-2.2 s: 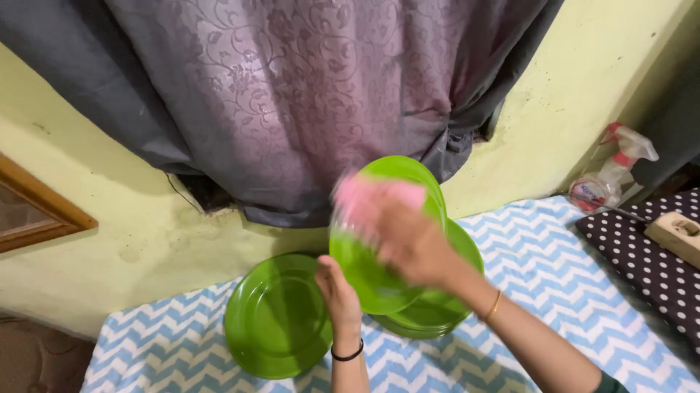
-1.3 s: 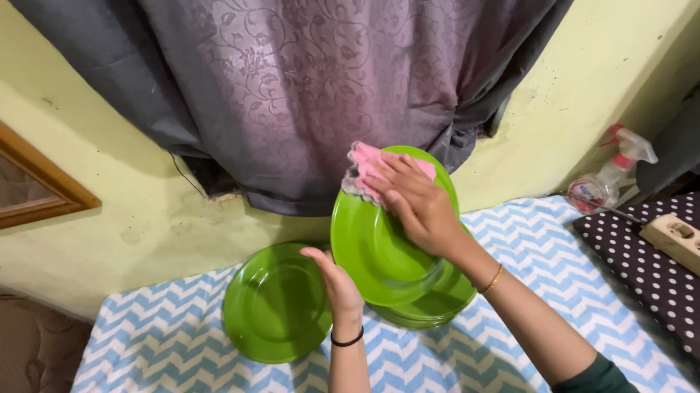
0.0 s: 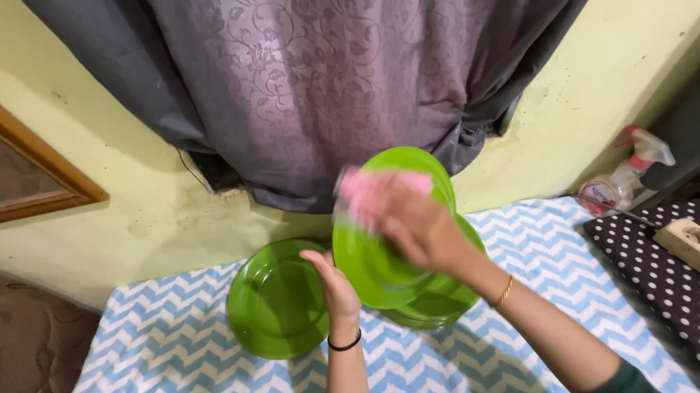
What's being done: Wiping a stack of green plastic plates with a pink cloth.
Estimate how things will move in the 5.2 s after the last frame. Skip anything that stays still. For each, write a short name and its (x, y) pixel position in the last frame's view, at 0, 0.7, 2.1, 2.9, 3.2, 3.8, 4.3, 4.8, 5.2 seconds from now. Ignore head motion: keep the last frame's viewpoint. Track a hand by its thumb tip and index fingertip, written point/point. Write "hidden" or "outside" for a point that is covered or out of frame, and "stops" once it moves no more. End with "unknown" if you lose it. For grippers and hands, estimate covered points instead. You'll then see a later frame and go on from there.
green plastic plate: (394, 227) (374, 221) (372, 204) (342, 214) (357, 209) (373, 212) (355, 202) (354, 206) (360, 205)
pink cloth with gray edging: (378, 194) (370, 263) (377, 266) (398, 260) (384, 267) (451, 189) (423, 219) (424, 225) (426, 229)
left hand: (307, 254)/(358, 255) (305, 245)/(336, 232) (303, 250)/(311, 232) (262, 249)/(285, 217) (279, 249)/(296, 224) (290, 241)/(316, 215) (277, 248)/(295, 215) stops
right hand: (388, 223)/(368, 204) (373, 329)/(352, 275) (385, 314)/(366, 282) (407, 302)/(387, 273) (393, 314)/(369, 282) (443, 219)/(455, 178) (407, 252)/(422, 203) (404, 257)/(427, 215) (401, 266)/(423, 219)

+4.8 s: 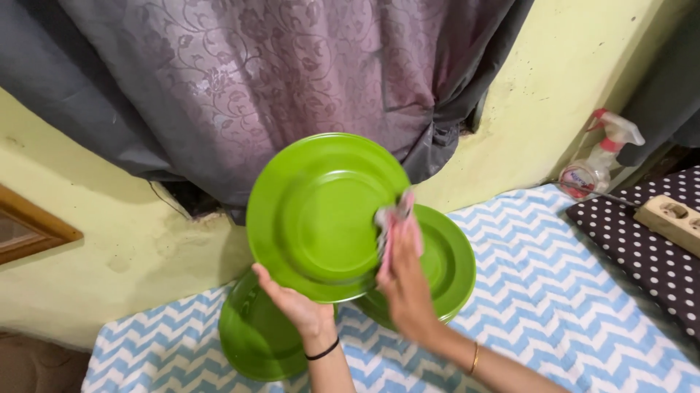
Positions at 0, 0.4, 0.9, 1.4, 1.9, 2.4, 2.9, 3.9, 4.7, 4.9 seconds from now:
green plastic plate: (330, 217) (336, 216) (359, 227) (386, 233) (377, 233) (379, 233) (380, 234) (323, 222) (362, 230) (334, 219)
pink cloth with gray edging: (398, 230) (400, 234) (402, 181) (375, 198) (381, 172) (363, 202) (360, 201) (399, 237) (344, 243) (361, 274)
left hand: (254, 271)/(274, 236) (258, 268)/(277, 234) (280, 258)/(305, 234) (306, 255)/(321, 255) (309, 252)/(325, 284) (315, 249)/(329, 284) (305, 264)/(316, 260) (251, 266)/(271, 231) (292, 268)/(307, 252) (273, 266)/(292, 241)
right hand: (381, 264)/(401, 220) (379, 274)/(397, 224) (398, 226)/(398, 182) (380, 240)/(357, 203) (403, 202)/(372, 180) (375, 237)/(349, 217) (382, 229)/(347, 215) (407, 270)/(389, 246) (356, 308)/(334, 262) (376, 327)/(359, 294)

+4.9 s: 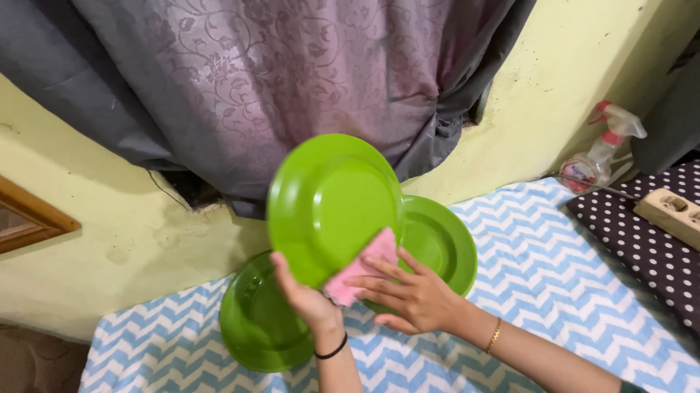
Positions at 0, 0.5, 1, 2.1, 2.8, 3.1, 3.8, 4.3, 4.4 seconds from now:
green plastic plate: (335, 213) (334, 213) (333, 212) (384, 221) (377, 224) (382, 227) (379, 227) stops
pink cloth with gray edging: (362, 269) (412, 192) (401, 235) (377, 221) (414, 171) (410, 159) (378, 174) (355, 215) (369, 181)
left hand: (273, 259)/(292, 235) (261, 271)/(280, 232) (263, 266)/(279, 230) (307, 242)/(325, 228) (312, 249)/(340, 246) (327, 249)/(338, 283) (322, 242)/(347, 265) (316, 244)/(337, 272) (318, 245)/(346, 265)
right hand: (377, 322)/(359, 289) (425, 225)/(407, 188) (405, 262)/(406, 221) (373, 270)/(366, 225) (414, 217)/(419, 171) (419, 197)/(414, 163) (390, 196)/(370, 180) (364, 252)/(345, 241) (376, 208)/(355, 194)

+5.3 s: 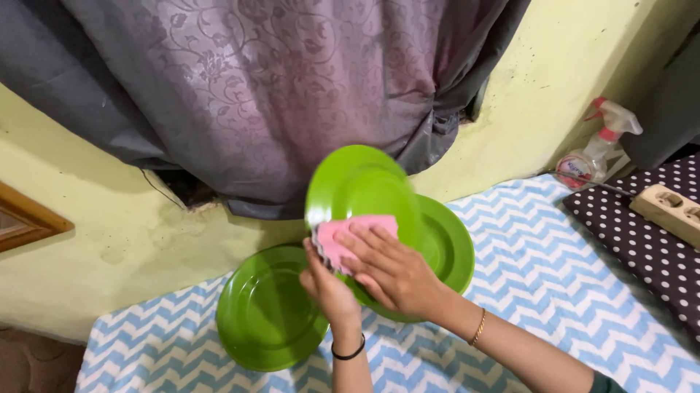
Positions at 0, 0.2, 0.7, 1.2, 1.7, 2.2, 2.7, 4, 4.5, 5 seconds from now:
green plastic plate: (363, 222) (335, 218) (332, 221) (356, 208) (329, 214) (367, 224) (370, 233) (324, 220) (338, 227) (382, 225)
pink cloth with gray edging: (352, 240) (358, 269) (388, 244) (365, 272) (396, 244) (426, 174) (418, 182) (399, 222) (383, 237) (397, 197)
left hand: (307, 246)/(335, 245) (269, 247)/(297, 234) (255, 263)/(276, 234) (279, 257)/(297, 236) (265, 271)/(281, 236) (287, 250)/(312, 232) (295, 255)/(304, 255) (249, 263)/(274, 231) (261, 256)/(289, 231) (312, 235)/(338, 235)
right hand: (358, 284)/(345, 260) (364, 305)/(354, 286) (401, 292)/(384, 262) (385, 321)/(361, 289) (408, 262)/(405, 217) (436, 205)/(431, 157) (431, 221)/(421, 180) (410, 253)/(397, 235) (392, 283)/(375, 247) (393, 255)/(382, 216)

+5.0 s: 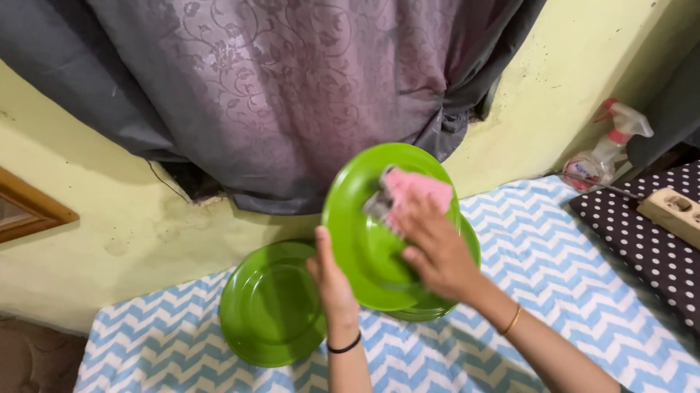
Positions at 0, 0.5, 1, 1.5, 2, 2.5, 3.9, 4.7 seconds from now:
green plastic plate: (390, 226) (396, 233) (392, 231) (383, 234) (350, 213) (344, 217) (393, 220) (360, 209)
pink cloth with gray edging: (407, 198) (384, 205) (389, 171) (361, 215) (366, 269) (413, 181) hidden (366, 226)
left hand: (320, 234)/(345, 234) (333, 244)/(360, 260) (327, 254)/(337, 251) (302, 261)/(350, 257) (280, 247)/(302, 224) (267, 256)/(292, 223) (294, 264)/(334, 239) (306, 247)/(323, 227)
right hand: (402, 256)/(392, 217) (389, 265)/(365, 220) (402, 201)/(383, 184) (379, 245)/(353, 228) (383, 306)/(362, 287) (430, 200)/(413, 178) (439, 198)/(439, 189) (365, 266)/(362, 219)

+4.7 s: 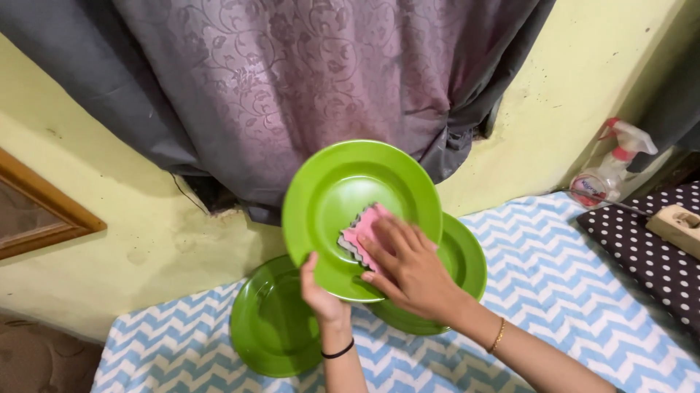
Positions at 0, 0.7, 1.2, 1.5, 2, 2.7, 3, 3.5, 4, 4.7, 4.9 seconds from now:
green plastic plate: (362, 219) (351, 221) (352, 223) (363, 223) (359, 223) (354, 220) (338, 219) (350, 218) (341, 218) (350, 221) (387, 241)
pink cloth with gray edging: (366, 236) (367, 263) (388, 235) (364, 262) (388, 222) (362, 266) (378, 272) (409, 222) (384, 266) (417, 192) (426, 176)
left hand: (309, 256)/(326, 237) (302, 258)/(317, 240) (303, 265)/(317, 245) (311, 262)/(325, 245) (309, 263)/(325, 245) (306, 265)/(316, 248) (295, 270)/(303, 250) (302, 269)/(313, 253) (300, 271)/(309, 252) (303, 272)/(312, 256) (325, 274)/(327, 262)
right hand: (365, 275)/(362, 229) (359, 305)/(344, 253) (373, 285)/(357, 233) (358, 307)/(340, 249) (371, 268)/(356, 221) (360, 307)/(345, 249) (379, 319)/(354, 267) (387, 274)/(374, 231) (383, 301)/(362, 257) (399, 235)/(402, 186) (402, 221)/(407, 174)

